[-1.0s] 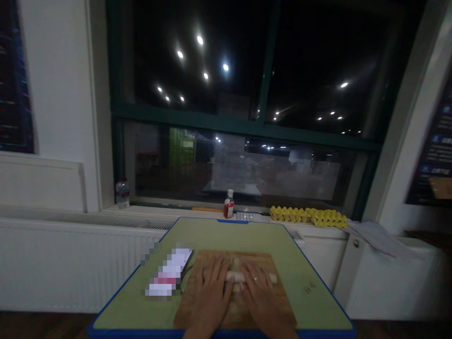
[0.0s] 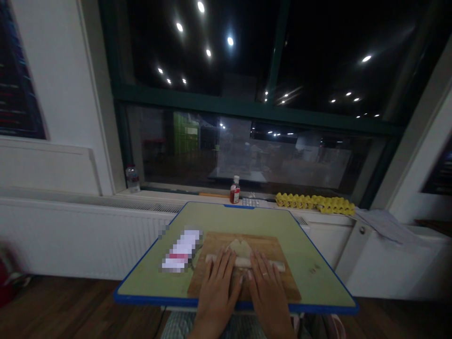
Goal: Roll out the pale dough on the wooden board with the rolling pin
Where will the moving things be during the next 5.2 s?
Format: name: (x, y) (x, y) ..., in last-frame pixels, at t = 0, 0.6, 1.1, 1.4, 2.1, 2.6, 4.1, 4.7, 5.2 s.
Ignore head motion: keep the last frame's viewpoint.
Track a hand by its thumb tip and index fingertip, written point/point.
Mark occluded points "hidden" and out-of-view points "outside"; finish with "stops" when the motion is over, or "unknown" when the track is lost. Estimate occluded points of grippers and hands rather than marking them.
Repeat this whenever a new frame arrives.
wooden rolling pin: (244, 263) (245, 259) (244, 257) (245, 261) (245, 260) (246, 264) (245, 254) (246, 252) (247, 251)
left hand: (237, 278)/(236, 254) (237, 268)/(236, 249) (237, 266)/(237, 247) (228, 273)/(237, 250) (226, 272)/(237, 248) (220, 291)/(235, 259) (231, 251)/(232, 242) (228, 247)/(231, 241) (222, 245)/(226, 243)
right hand: (250, 277)/(249, 257) (252, 268)/(249, 251) (253, 265)/(249, 250) (253, 269)/(250, 252) (254, 265)/(250, 250) (256, 282)/(251, 262) (265, 260)/(257, 249) (267, 261)/(260, 251) (273, 263)/(266, 252)

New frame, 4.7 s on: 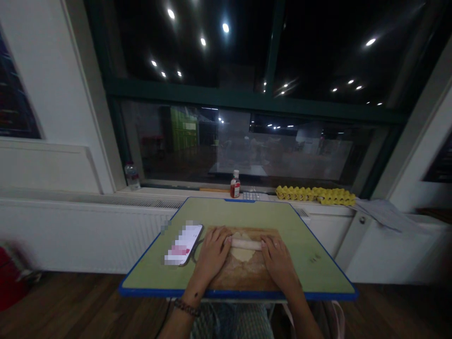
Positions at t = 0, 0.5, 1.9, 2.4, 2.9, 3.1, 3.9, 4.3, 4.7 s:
left hand: (229, 239)/(232, 234) (222, 237)/(227, 235) (222, 240)/(225, 239) (222, 240)/(225, 238) (223, 240)/(226, 240) stops
right hand: (268, 251)/(261, 242) (274, 254)/(266, 244) (269, 245)/(266, 243) (269, 246)/(266, 245) (269, 246)/(266, 244) (269, 246)/(266, 244) (268, 248)/(266, 244) (271, 261)/(265, 253) (275, 265)/(265, 255)

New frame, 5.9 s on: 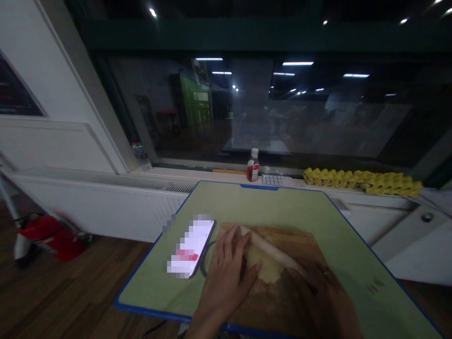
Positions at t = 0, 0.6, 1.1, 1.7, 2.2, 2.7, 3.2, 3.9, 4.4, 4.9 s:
wooden rolling pin: (278, 254) (279, 247) (276, 251) (274, 270) (273, 269) (271, 274) (268, 265) (269, 268) (270, 282) (269, 279)
pale flat dough: (265, 261) (268, 261) (269, 274) (270, 270) (270, 267) stops
left hand: (254, 265)/(251, 235) (262, 283)/(263, 252) (268, 294)/(269, 262) (257, 263)/(261, 256) (256, 259)/(254, 244) (248, 266)/(248, 246) (250, 255)/(247, 238) (251, 257)/(248, 240) (250, 286)/(251, 262) (247, 283)/(251, 263)
right hand: (294, 274)/(296, 265) (303, 272)/(300, 259) (298, 272)/(294, 260) (297, 272)/(288, 255) (299, 265)/(285, 249) (297, 272)/(288, 252) (296, 258)/(286, 245) (293, 257)/(286, 244) (298, 287)/(292, 257) (294, 280)/(289, 255)

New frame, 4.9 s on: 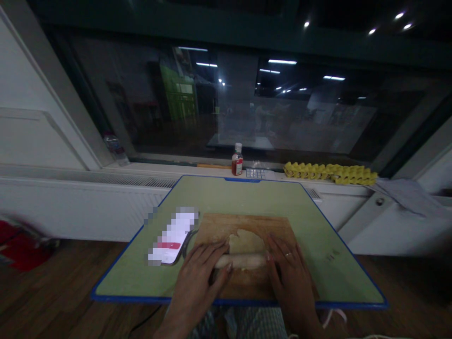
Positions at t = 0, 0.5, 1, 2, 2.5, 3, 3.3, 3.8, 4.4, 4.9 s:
right hand: (268, 259)/(265, 238) (268, 259)/(266, 235) (268, 260)/(266, 235) (266, 260)/(266, 236) (258, 265)/(261, 247) (260, 259)/(260, 248) (261, 258)/(258, 248) (258, 264)/(258, 250) (266, 251)/(259, 236) (270, 248)/(264, 231)

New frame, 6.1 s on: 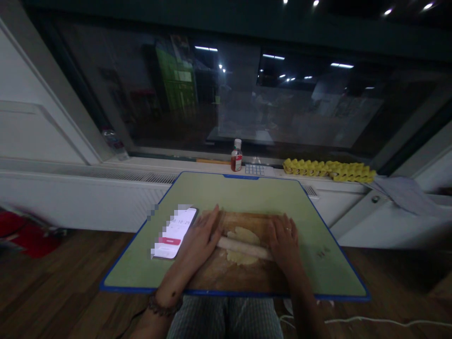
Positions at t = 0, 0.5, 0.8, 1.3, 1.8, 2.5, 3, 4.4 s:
wooden rolling pin: (244, 248) (244, 251) (242, 257) (245, 247) (245, 249) (243, 256) (243, 259) (241, 255)
left hand: (218, 229)/(218, 207) (215, 235)/(221, 219) (212, 247)/(218, 228) (221, 226)/(221, 214) (230, 232)/(225, 210) (224, 239)/(223, 219) (220, 241)/(225, 222) (224, 239)/(226, 223)

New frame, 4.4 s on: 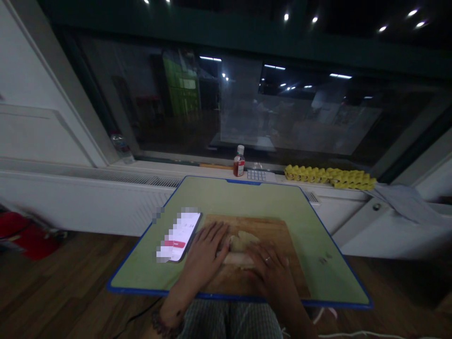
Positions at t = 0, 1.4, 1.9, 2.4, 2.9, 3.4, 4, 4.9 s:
wooden rolling pin: (244, 259) (271, 221) (270, 221) (269, 221) (269, 221) (260, 227) (249, 250) (246, 248)
left hand: (227, 243)/(229, 227) (254, 268)/(254, 248) (244, 263)/(257, 260) (234, 248)/(249, 240) (241, 233)/(244, 226) (230, 242)/(232, 224) (226, 233)/(230, 224) (223, 237)/(230, 220)
right hand: (250, 266)/(246, 251) (276, 239)/(274, 229) (276, 239)/(273, 230) (275, 239)/(272, 230) (274, 239)/(272, 231) (269, 243)/(267, 234) (265, 249)/(263, 247) (264, 236)/(255, 226)

